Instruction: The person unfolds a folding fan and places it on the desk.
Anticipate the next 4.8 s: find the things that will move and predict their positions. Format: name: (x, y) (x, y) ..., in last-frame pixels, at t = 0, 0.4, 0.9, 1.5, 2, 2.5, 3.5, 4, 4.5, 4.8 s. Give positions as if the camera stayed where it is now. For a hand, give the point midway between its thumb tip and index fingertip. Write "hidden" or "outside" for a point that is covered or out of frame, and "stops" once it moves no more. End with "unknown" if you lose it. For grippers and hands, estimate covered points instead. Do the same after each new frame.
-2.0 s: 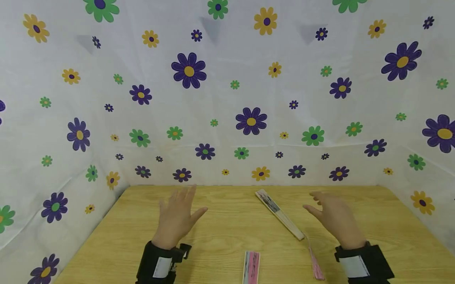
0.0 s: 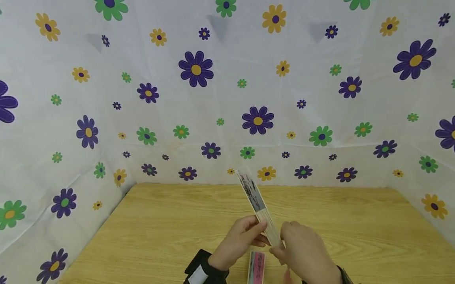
left hand: (260, 218) (257, 220) (255, 221) (255, 220) (255, 221) (254, 224) stops
right hand: (267, 241) (258, 232) (256, 227) (258, 228) (259, 227) (262, 227) (266, 225) (267, 224) (270, 225) (274, 224)

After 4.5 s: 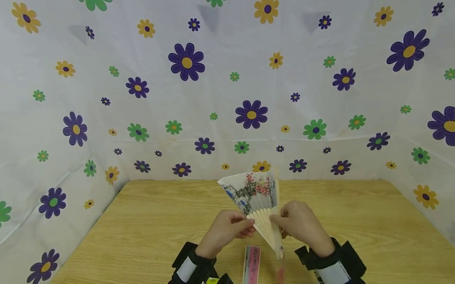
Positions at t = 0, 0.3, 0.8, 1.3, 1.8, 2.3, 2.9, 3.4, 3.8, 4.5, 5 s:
bird-and-blossom folding fan with tassel: (259, 205) (260, 203) (262, 200) (264, 198) (264, 194) (267, 188) (268, 203) (270, 212) (271, 212) (272, 215) (272, 216)
left hand: (246, 218) (246, 218) (243, 215) (243, 214) (241, 211) (240, 210) (243, 223) (244, 232) (244, 233) (244, 235) (243, 237)
right hand: (265, 219) (268, 218) (273, 215) (275, 215) (278, 211) (276, 206) (278, 221) (282, 232) (283, 232) (285, 233) (286, 234)

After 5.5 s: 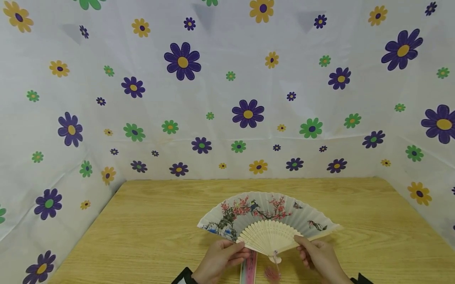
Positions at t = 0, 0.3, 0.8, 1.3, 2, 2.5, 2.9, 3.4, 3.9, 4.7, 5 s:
bird-and-blossom folding fan with tassel: (269, 218) (269, 216) (269, 215) (270, 213) (304, 207) (335, 204) (335, 214) stops
pink and white folding fan: (248, 271) (248, 271) (248, 271) (248, 271) (248, 271) (248, 271) (248, 271) (248, 271) (247, 273) (241, 278) (241, 273)
left hand: (239, 239) (238, 238) (238, 238) (238, 236) (271, 221) (299, 212) (300, 222) (224, 222) (210, 270) (244, 273) (248, 260)
right hand: (283, 237) (284, 237) (285, 238) (285, 236) (317, 224) (341, 213) unknown

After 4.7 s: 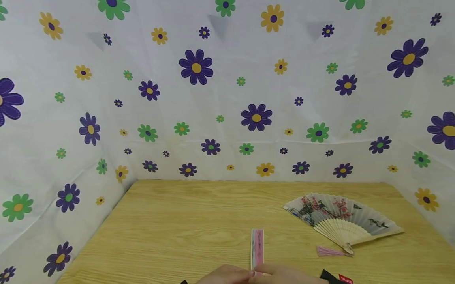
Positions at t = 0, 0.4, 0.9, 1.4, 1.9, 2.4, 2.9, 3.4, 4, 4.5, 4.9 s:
pink and white folding fan: (257, 254) (257, 250) (267, 245) (267, 237) (268, 234) (268, 229) (270, 224) (272, 218) (275, 211) (277, 208) (277, 206)
left hand: (250, 270) (255, 257) (258, 259) (258, 257) (258, 254) (253, 245) (250, 240) (247, 236) (243, 231) (241, 229) (239, 228)
right hand: outside (253, 254) (263, 267) (264, 269) (268, 268) (273, 258) (282, 249) (287, 244) (292, 238) (295, 233) (296, 231)

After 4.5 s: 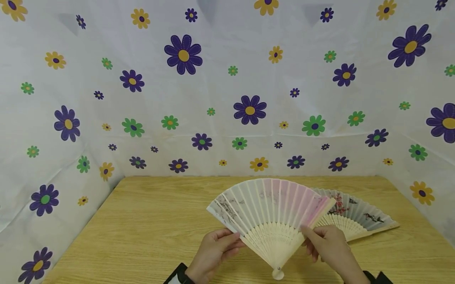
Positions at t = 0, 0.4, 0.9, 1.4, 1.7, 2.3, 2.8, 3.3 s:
pink and white folding fan: (272, 219) (272, 216) (272, 209) (271, 203) (270, 202) (269, 198) (266, 195) hidden
left hand: (234, 228) (231, 227) (227, 224) (224, 221) (223, 220) (219, 218) (214, 217) unknown
right hand: (290, 231) (291, 229) (292, 224) (293, 222) (293, 222) (293, 219) (289, 218) unknown

